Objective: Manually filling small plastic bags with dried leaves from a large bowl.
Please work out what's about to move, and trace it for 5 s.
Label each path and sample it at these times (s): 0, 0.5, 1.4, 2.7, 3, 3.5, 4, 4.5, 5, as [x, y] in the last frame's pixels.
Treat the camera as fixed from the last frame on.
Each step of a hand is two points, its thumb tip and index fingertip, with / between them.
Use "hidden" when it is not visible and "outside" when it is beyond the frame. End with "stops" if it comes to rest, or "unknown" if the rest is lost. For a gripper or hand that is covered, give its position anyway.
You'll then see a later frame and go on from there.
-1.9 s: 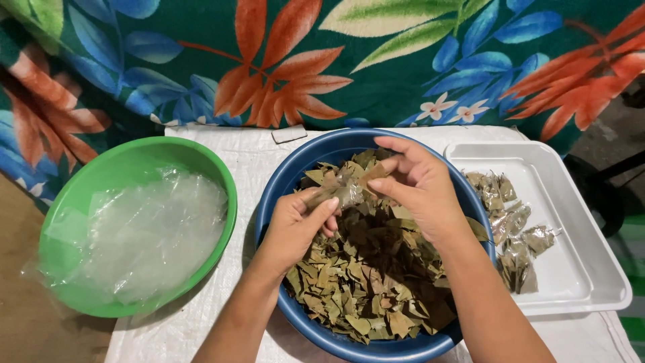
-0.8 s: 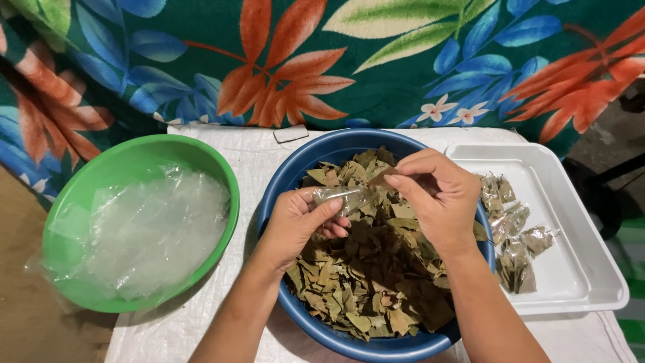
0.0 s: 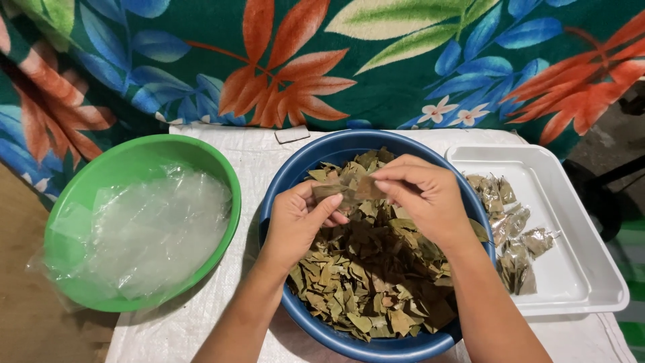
pale green dried leaf: hidden hidden hidden [366, 184] [362, 184] [355, 190] [350, 190] hidden hidden
left hand: [343, 195]/[343, 193] [340, 195]/[344, 182] [331, 191]/[333, 182] [337, 199]/[330, 191] [340, 200]/[333, 194] [333, 195]/[328, 164] [338, 198]/[314, 146] [344, 205]/[320, 150] [351, 214]/[327, 152]
right hand: [381, 180]/[369, 173] [377, 184]/[372, 157] [413, 185]/[395, 176] [374, 182]/[380, 177] [369, 187]/[374, 180] [366, 193]/[368, 184] [364, 193]/[366, 187] [367, 191]/[368, 168] [360, 197]/[362, 167]

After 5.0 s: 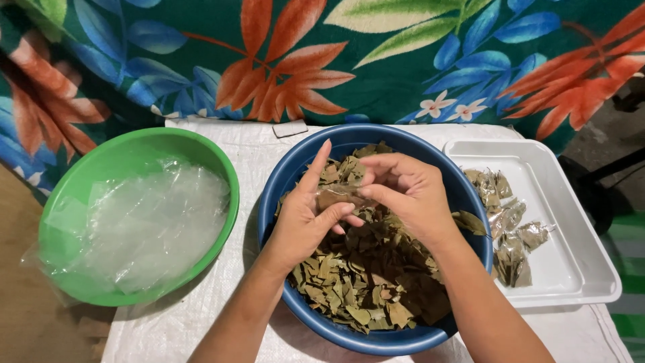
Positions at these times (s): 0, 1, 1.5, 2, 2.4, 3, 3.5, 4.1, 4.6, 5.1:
small clear plastic bag: [339, 196] [331, 190] [326, 188] [326, 186] [327, 185] [334, 194] [355, 214] [345, 197] [351, 198] [348, 191]
olive dried leaf piece: hidden hidden hidden hidden [353, 235] [385, 193] [373, 180] [378, 182] [372, 183] [357, 184]
left hand: [350, 207]/[325, 144] [334, 190]/[338, 179] [332, 189]/[332, 177] [329, 186]/[326, 164] [332, 187]/[326, 159] [337, 192]/[336, 172] [360, 212]/[359, 186] [337, 189]/[339, 188] [343, 195]/[343, 191] [342, 189]/[341, 183]
right hand: [359, 190]/[361, 160] [396, 200]/[391, 195] [386, 209]/[371, 205] [363, 254]/[363, 240] [361, 237]/[349, 218] [378, 190]/[382, 159] [359, 184]/[373, 158] [386, 184]/[390, 179] [377, 181]/[382, 180] [369, 188]/[372, 186]

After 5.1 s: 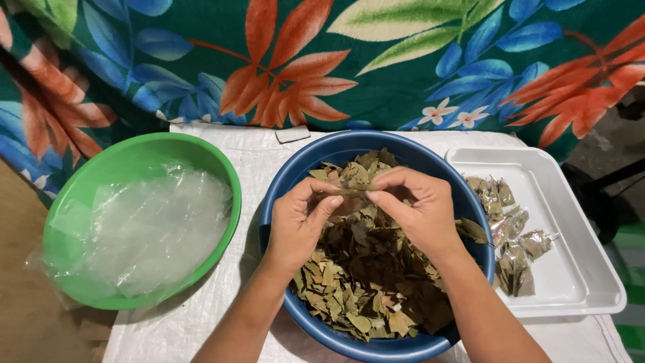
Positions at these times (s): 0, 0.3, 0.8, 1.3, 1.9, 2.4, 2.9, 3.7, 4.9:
small clear plastic bag: [349, 198] [346, 201] [346, 202] [340, 207] [334, 197] [336, 198] [337, 197] [340, 200] [341, 202]
broad green dried leaf: hidden hidden hidden hidden hidden [383, 180] [391, 167] [365, 183] [362, 204]
left hand: [343, 195]/[342, 190] [344, 199]/[343, 193] [353, 202]/[353, 194] [342, 201]/[344, 194] [333, 200]/[336, 180] [335, 198]/[336, 179] [340, 197]/[337, 173] [343, 200]/[344, 194] [343, 199]/[346, 184]
right hand: [370, 195]/[373, 192] [369, 194]/[361, 193] [357, 205]/[360, 193] [378, 186]/[377, 178] [383, 183]/[379, 156] [394, 175]/[392, 176] [393, 176]/[393, 147] [376, 178]/[381, 172] [366, 210]/[371, 209]

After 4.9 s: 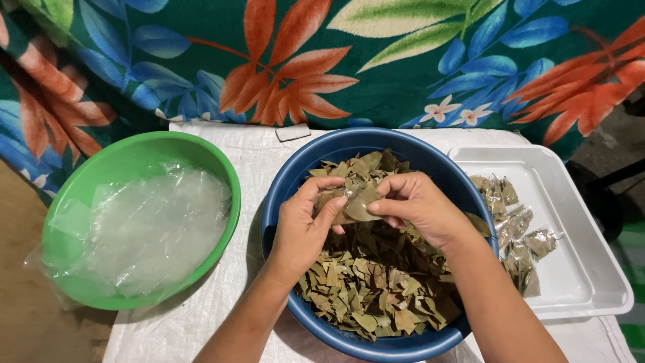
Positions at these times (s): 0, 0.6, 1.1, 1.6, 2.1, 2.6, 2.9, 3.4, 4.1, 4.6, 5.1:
small clear plastic bag: [341, 202] [337, 203] [339, 211] [339, 208] [340, 202] [353, 206] [354, 207] [358, 212] [401, 167] [505, 205] hidden
broad green dried leaf: [363, 203] [355, 208] [348, 218] [343, 210] hidden hidden hidden hidden hidden hidden hidden
left hand: [343, 198]/[346, 183] [337, 191]/[340, 172] [333, 193]/[338, 171] [365, 219]/[325, 155] [342, 211]/[320, 154] [346, 205]/[359, 185] [357, 215]/[360, 180] [356, 215]/[347, 164] [341, 199]/[338, 172] [339, 199]/[338, 177] [335, 193]/[335, 174]
right hand: [367, 209]/[372, 208] [362, 201]/[357, 204] [352, 213]/[354, 211] [352, 209]/[349, 195] [360, 203]/[362, 202] [356, 203]/[372, 210] [354, 205]/[366, 204] [364, 203]/[351, 202] [425, 164]/[421, 153] [508, 199]/[502, 184] [347, 258]/[338, 217]

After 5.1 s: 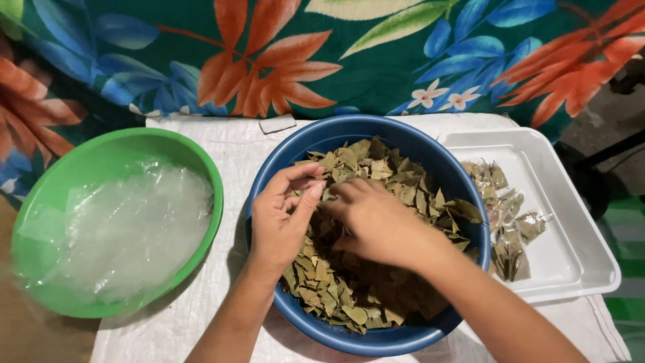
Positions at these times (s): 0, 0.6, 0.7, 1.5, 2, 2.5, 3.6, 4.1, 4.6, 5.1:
small clear plastic bag: hidden hidden hidden hidden hidden hidden hidden [327, 184] [338, 160] [338, 173]
large olive dried leaf piece: hidden hidden hidden hidden hidden hidden [353, 173] [359, 175] [345, 194] [386, 148]
left hand: [319, 185]/[318, 165] [319, 184]/[319, 165] [320, 184]/[319, 165] [311, 182]/[314, 164] [308, 182]/[308, 164] [301, 203]/[304, 190] [175, 141]/[176, 141] [324, 189]/[322, 148] [329, 168]/[331, 157] [332, 189]/[324, 179]
right hand: [336, 250]/[325, 209] [347, 233]/[325, 217] [362, 230]/[335, 209] [383, 164]/[364, 154] [318, 208]/[322, 205] [321, 227]/[319, 224] [363, 176]/[352, 150] [368, 179]/[359, 138] [348, 198]/[343, 184] [393, 154]/[391, 142]

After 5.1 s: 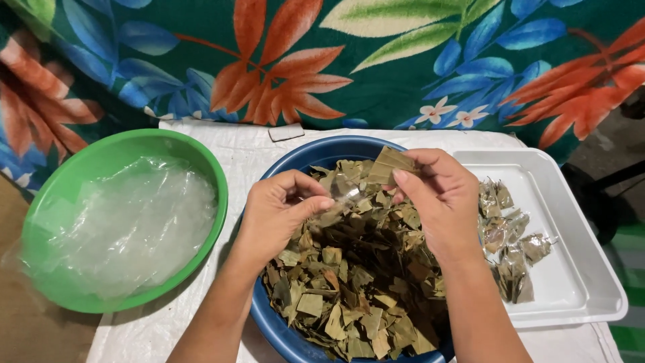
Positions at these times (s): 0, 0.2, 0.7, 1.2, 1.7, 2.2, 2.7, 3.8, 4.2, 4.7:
small clear plastic bag: [343, 189] [341, 191] [336, 193] [338, 202] [342, 201] [315, 188] [316, 211] [299, 189] [307, 194] [318, 210]
large olive dried leaf piece: [391, 166] [378, 174] [350, 189] [341, 200] [326, 194] [312, 188] [314, 211] [297, 190] [304, 195] [315, 210]
small dried leaf piece: hidden hidden hidden hidden hidden hidden hidden hidden [344, 205] [356, 193]
left hand: [336, 204]/[328, 193] [337, 203]/[327, 194] [324, 191]/[323, 188] [335, 197]/[336, 194] [346, 206]/[343, 164] [295, 196]/[291, 167] [302, 208]/[313, 197] [296, 196]/[292, 182] [301, 200]/[299, 184] [311, 213]/[310, 190]
right hand: [398, 173]/[396, 161] [387, 179]/[383, 162] [368, 192]/[351, 189] [362, 199]/[349, 180] [341, 214]/[347, 187] [383, 194]/[379, 184] [381, 195]/[378, 178] [329, 239]/[328, 227] [350, 208]/[343, 205] [358, 188]/[368, 177]

